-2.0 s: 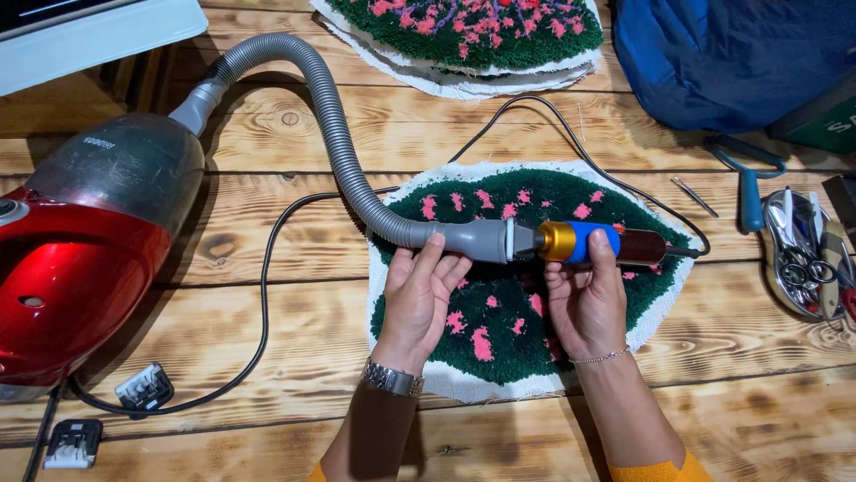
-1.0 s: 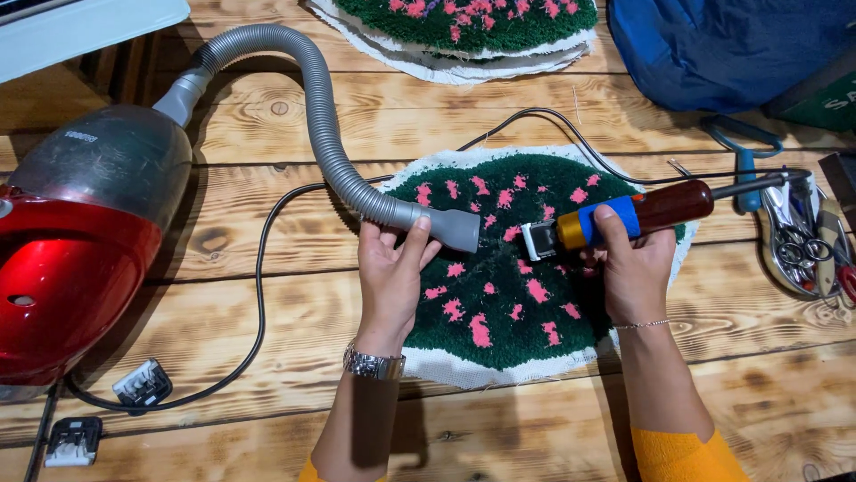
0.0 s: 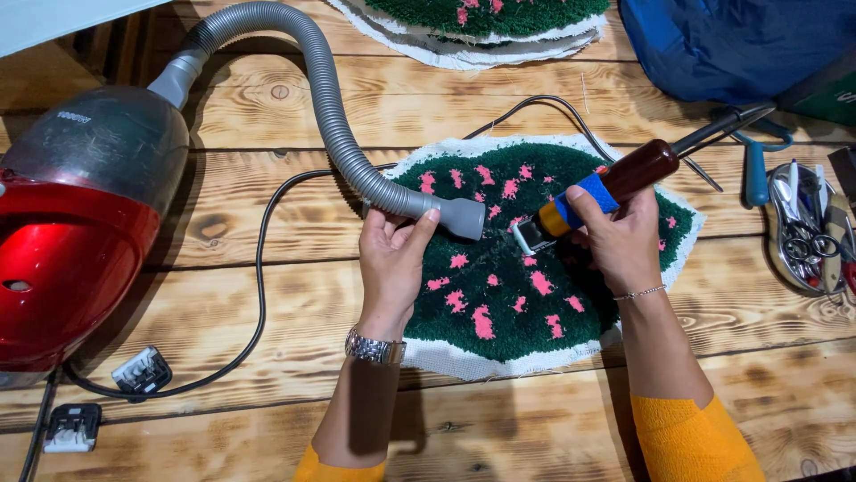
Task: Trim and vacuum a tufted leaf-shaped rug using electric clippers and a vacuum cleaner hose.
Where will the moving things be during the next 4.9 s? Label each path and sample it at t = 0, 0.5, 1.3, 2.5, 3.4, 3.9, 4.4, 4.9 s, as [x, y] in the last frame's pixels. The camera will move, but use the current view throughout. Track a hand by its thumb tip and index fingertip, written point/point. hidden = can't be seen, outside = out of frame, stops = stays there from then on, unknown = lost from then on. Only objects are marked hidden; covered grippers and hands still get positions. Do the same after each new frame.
electric clippers with blue grip tape: [597, 194] [582, 191] [584, 188] [576, 189] [572, 180] [549, 176] [553, 178] [545, 181]
right hand: [572, 191]/[600, 175] [560, 190]/[583, 173] [569, 182]/[585, 170] [561, 184]/[579, 170] [557, 177]/[574, 160] [534, 177]/[546, 160] [538, 177]/[551, 162] [526, 179]/[537, 164]

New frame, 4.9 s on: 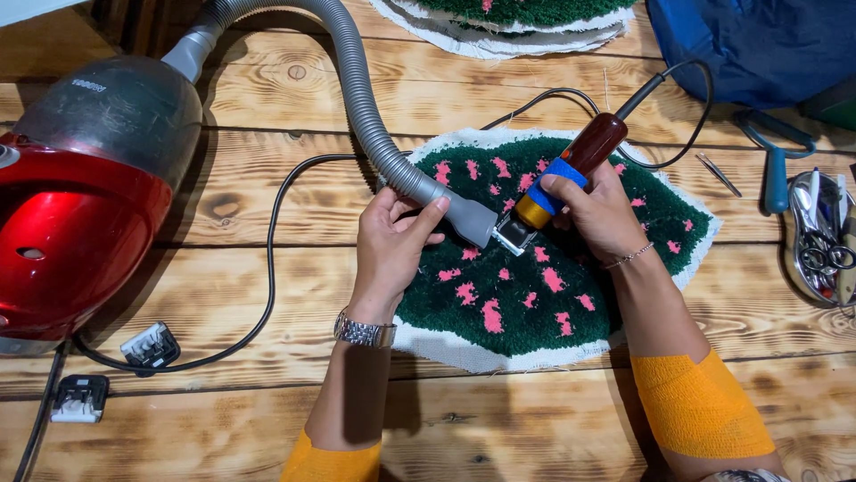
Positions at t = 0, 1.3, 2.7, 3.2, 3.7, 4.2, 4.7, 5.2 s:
electric clippers with blue grip tape: [563, 181] [576, 198] [606, 262] [597, 267] [605, 267] [595, 263] [608, 253] [613, 223]
gray ribbed vacuum hose with nozzle: [357, 92] [339, 88] [361, 97] [360, 98] [360, 97] [359, 96] [354, 94] [341, 92]
left hand: [443, 203]/[431, 186] [419, 197]/[407, 179] [445, 207]/[433, 192] [446, 207]/[433, 192] [446, 205]/[431, 192] [446, 206]/[432, 190] [442, 204]/[429, 189] [433, 198]/[438, 192]
right hand: [545, 177]/[556, 163] [556, 192]/[581, 180] [579, 261]/[621, 244] [564, 262]/[611, 250] [575, 260]/[620, 247] [565, 257]/[608, 245] [587, 250]/[622, 232] [618, 228]/[605, 208]

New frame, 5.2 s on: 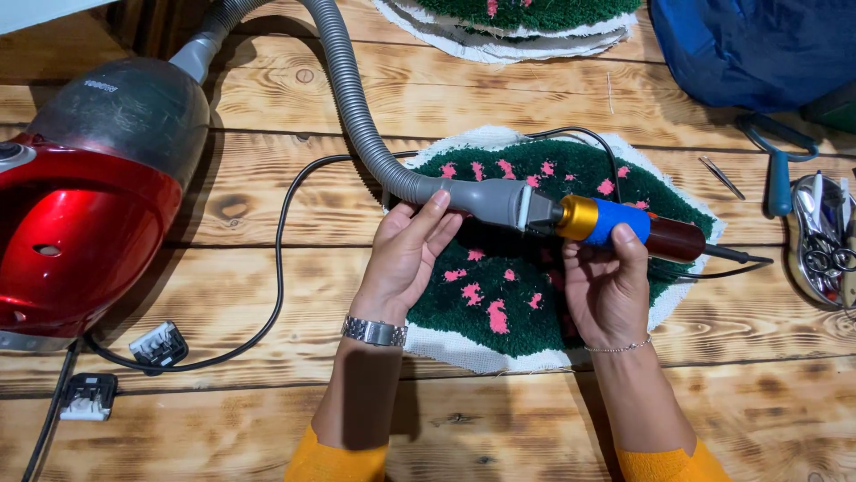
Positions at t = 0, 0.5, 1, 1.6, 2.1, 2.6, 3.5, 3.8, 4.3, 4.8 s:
electric clippers with blue grip tape: [618, 224] [620, 244] [607, 248] [611, 244] [602, 242] [597, 225] [611, 200] [616, 187] [574, 181] [564, 177]
left hand: [439, 198]/[444, 191] [441, 197]/[431, 186] [447, 202]/[434, 182] [447, 203]/[434, 185] [447, 203]/[434, 184] [446, 202]/[431, 181] [438, 197]/[442, 191] [432, 195]/[426, 181] [428, 196]/[416, 178] [427, 194]/[415, 180]
right hand: [624, 229]/[610, 209] [602, 241]/[636, 223] [582, 246]/[618, 232] [585, 243]/[621, 226] [578, 242]/[612, 221] [578, 227]/[603, 205] [622, 202]/[605, 189] [624, 187]/[626, 187] [567, 187]/[575, 163] [561, 182]/[561, 160]

